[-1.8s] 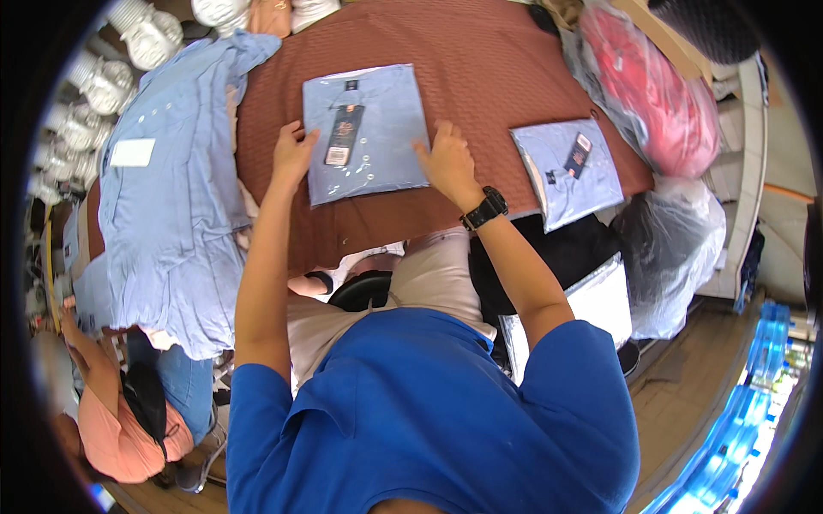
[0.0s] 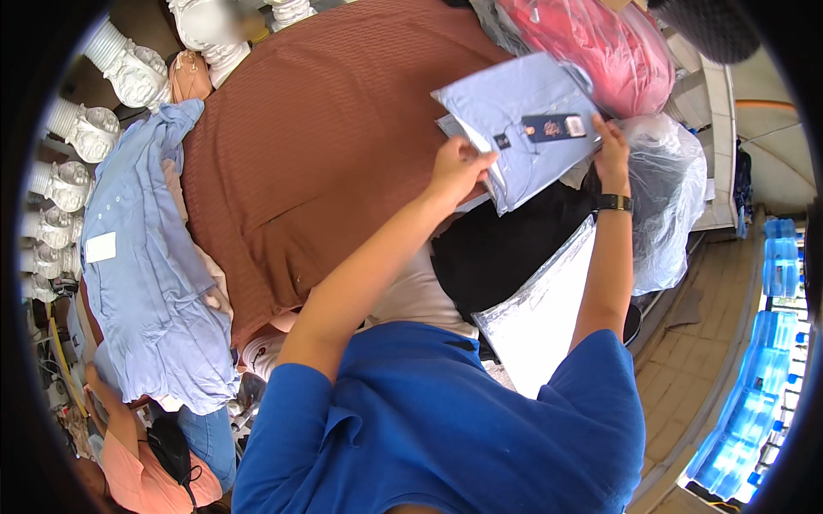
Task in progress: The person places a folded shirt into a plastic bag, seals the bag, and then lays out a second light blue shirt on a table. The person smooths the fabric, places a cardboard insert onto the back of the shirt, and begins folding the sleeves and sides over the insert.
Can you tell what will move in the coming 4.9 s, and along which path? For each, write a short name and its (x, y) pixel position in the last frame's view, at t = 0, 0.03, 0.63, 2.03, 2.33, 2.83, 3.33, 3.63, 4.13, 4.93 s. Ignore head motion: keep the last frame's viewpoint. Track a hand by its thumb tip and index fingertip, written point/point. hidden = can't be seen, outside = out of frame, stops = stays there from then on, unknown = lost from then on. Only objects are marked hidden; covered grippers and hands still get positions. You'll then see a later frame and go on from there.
bagged folded light blue shirt: (521, 128) (521, 135) (529, 128) (507, 128) (507, 128) (529, 129) (524, 124) (517, 121) (487, 108) (364, 182)
bagged folded light blue shirt: (453, 130) (453, 130) hidden hidden hidden hidden hidden hidden (435, 115) (371, 260)
left hand: (495, 157)/(485, 150) (496, 161)/(485, 160) (494, 146)/(497, 129) (110, 295)/(102, 296) (100, 304)/(93, 303) (217, 253)/(210, 239) (262, 268)/(262, 256) (275, 269)/(276, 256) (294, 261)/(291, 248) (318, 189)/(342, 191)
right hand: (598, 118)/(594, 119) (595, 122)/(591, 125) (565, 143)/(563, 146) (255, 278)/(226, 232) (348, 189)/(363, 138) (551, 145)/(547, 151) (543, 131)/(544, 127) (534, 130)/(538, 124) (515, 124)/(514, 113) (414, 160)/(392, 165)

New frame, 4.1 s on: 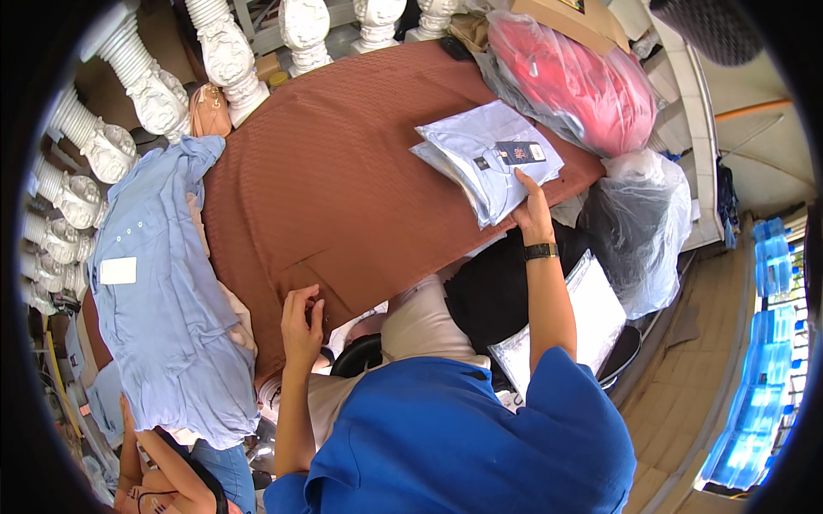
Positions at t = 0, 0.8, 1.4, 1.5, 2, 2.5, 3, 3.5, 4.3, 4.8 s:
bagged folded light blue shirt: (492, 157) (388, 226) (389, 152) (392, 123) (401, 54) (404, 57) (410, 57) stops
bagged folded light blue shirt: (444, 163) (405, 300) (415, 241) (412, 204) (428, 78) (449, 71) (457, 71) hidden hidden hidden
small black device: (454, 48) (454, 48) (454, 48) (454, 48) hidden hidden hidden hidden (470, 28) (326, 41)
left hand: (319, 301)/(317, 289) (344, 233)/(363, 236) (298, 198)/(318, 190) (314, 218)/(299, 204) (332, 242)/(311, 225) stops
right hand: (517, 170)/(515, 159) (433, 207)/(411, 212) (440, 156)/(419, 155) (443, 127)/(424, 126) (412, 59)/(412, 55) (414, 60)/(417, 62) (419, 70)/(443, 80) (476, 58)/(476, 39) (482, 30)/(483, 30) (348, 52)/(338, 47)

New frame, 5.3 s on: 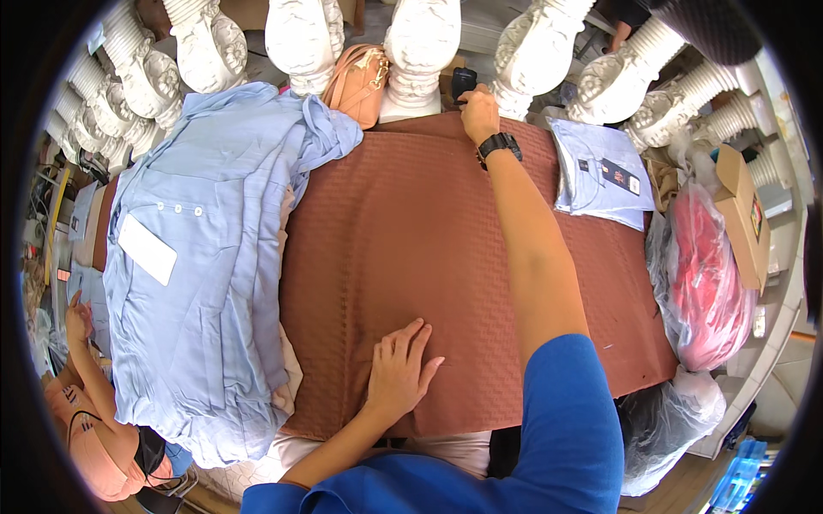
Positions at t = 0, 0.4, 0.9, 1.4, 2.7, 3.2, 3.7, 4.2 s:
bagged folded light blue shirt: (601, 171) (601, 171) (601, 171) (585, 164) (620, 181) (633, 208) stops
loose light blue shirt with white tag: (199, 270) (199, 270) (199, 270) (199, 270) (199, 270) (199, 270) (199, 270) (203, 309)
left hand: (439, 359)/(428, 328) (439, 359)/(427, 328) (434, 357)/(425, 328) (529, 262)/(510, 226) (579, 188)/(565, 178) (388, 323)/(398, 301) (193, 359)/(178, 347) (177, 405)/(158, 391)
right hand: (465, 103)/(462, 96) (460, 103)/(456, 90) (551, 161)/(570, 154) (618, 191)/(611, 198) (628, 211)/(616, 214) (544, 273)/(540, 261) (343, 384)/(344, 364) (324, 411)/(322, 386)

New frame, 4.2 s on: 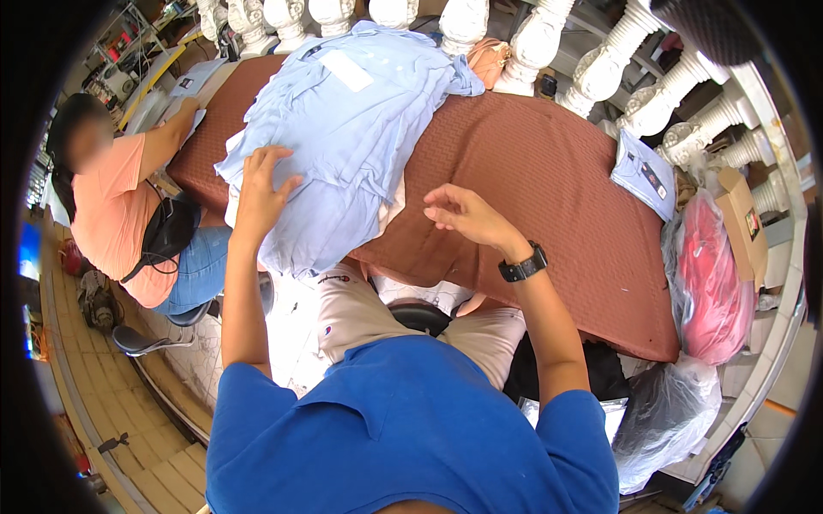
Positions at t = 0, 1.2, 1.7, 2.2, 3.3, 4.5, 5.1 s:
loose light blue shirt with white tag: (337, 144) (348, 106) (384, 98) (486, 141) (515, 201) (521, 224) (504, 140)
left hand: (296, 175)/(291, 154) (321, 55)/(321, 46) outside outside (473, 160)/(466, 142) (438, 191)/(442, 187) outside
right hand: (429, 213)/(428, 205) (331, 145)/(369, 101) (404, 40)/(423, 27) (614, 85)/(595, 81) (473, 152)/(470, 139) (686, 205)/(685, 199) (707, 172)/(716, 153)

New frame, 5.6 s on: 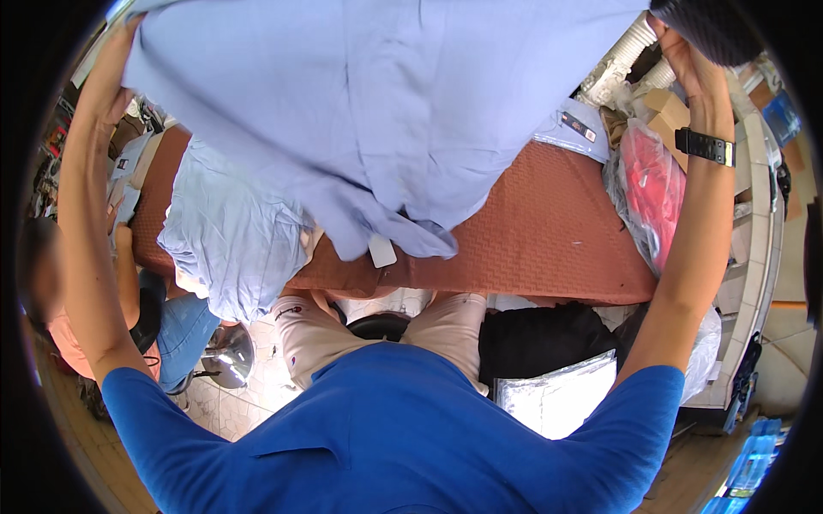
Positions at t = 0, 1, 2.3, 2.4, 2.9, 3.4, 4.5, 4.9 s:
loose light blue shirt with white tag: (379, 109) (266, 92) (483, 211) (477, 215) (462, 212) (459, 214) (461, 221) (462, 228)
left hand: (148, 12)/(160, 10) (174, 6)/outside (371, 242)/(355, 230) (368, 253)/(353, 240) (338, 256)/(329, 253) (374, 130)/(368, 130) (387, 89)/(376, 82) (362, 165)/(350, 151)
right hand: (664, 13)/outside outside (583, 243)/(594, 253) (569, 266)/(585, 272) (574, 273)/(584, 271) (552, 194)/(560, 179) (581, 154)/(588, 153) (579, 226)/(587, 231)

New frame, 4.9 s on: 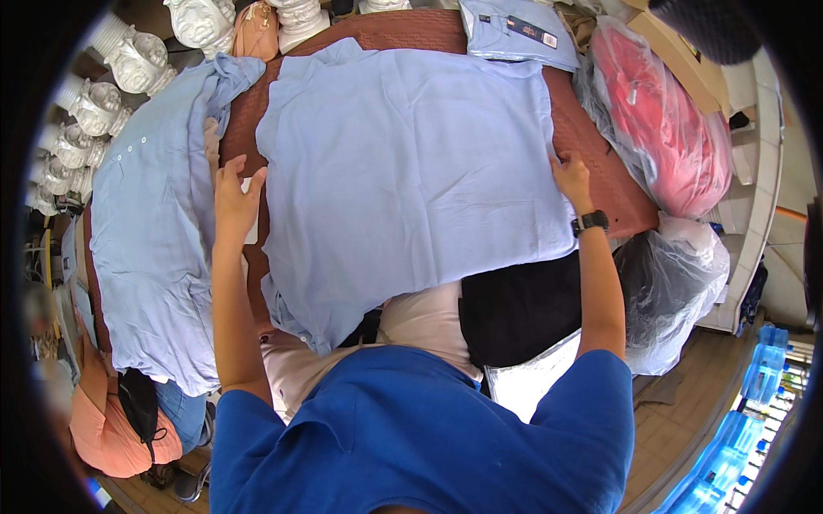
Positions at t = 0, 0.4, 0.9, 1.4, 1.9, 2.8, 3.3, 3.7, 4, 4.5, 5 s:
loose light blue shirt with white tag: (411, 180) (409, 172) (403, 186) (412, 161) (398, 175) (394, 171) (400, 167) (401, 172) (394, 163) (398, 170) (405, 176)
left hand: (260, 171)/(243, 157) (263, 276)/(245, 264) (262, 314)/(263, 319) (282, 269)/(265, 260) (266, 184)/(255, 174) (282, 112)/(270, 118) (284, 101)/(276, 98) (309, 75)/(295, 72) (278, 70)/(266, 67) (279, 103)/(266, 104) (276, 107)/(258, 107)
right hand: (551, 153)/(562, 156) (566, 152)/(586, 155) (582, 213)/(601, 208) (583, 214)/(596, 206) (464, 160)/(462, 136) (337, 108)/(340, 89) (359, 50)/(371, 41) (359, 49)/(349, 35) (356, 20)/(351, 0) (378, 23)/(375, 1) (449, 59)/(444, 41)

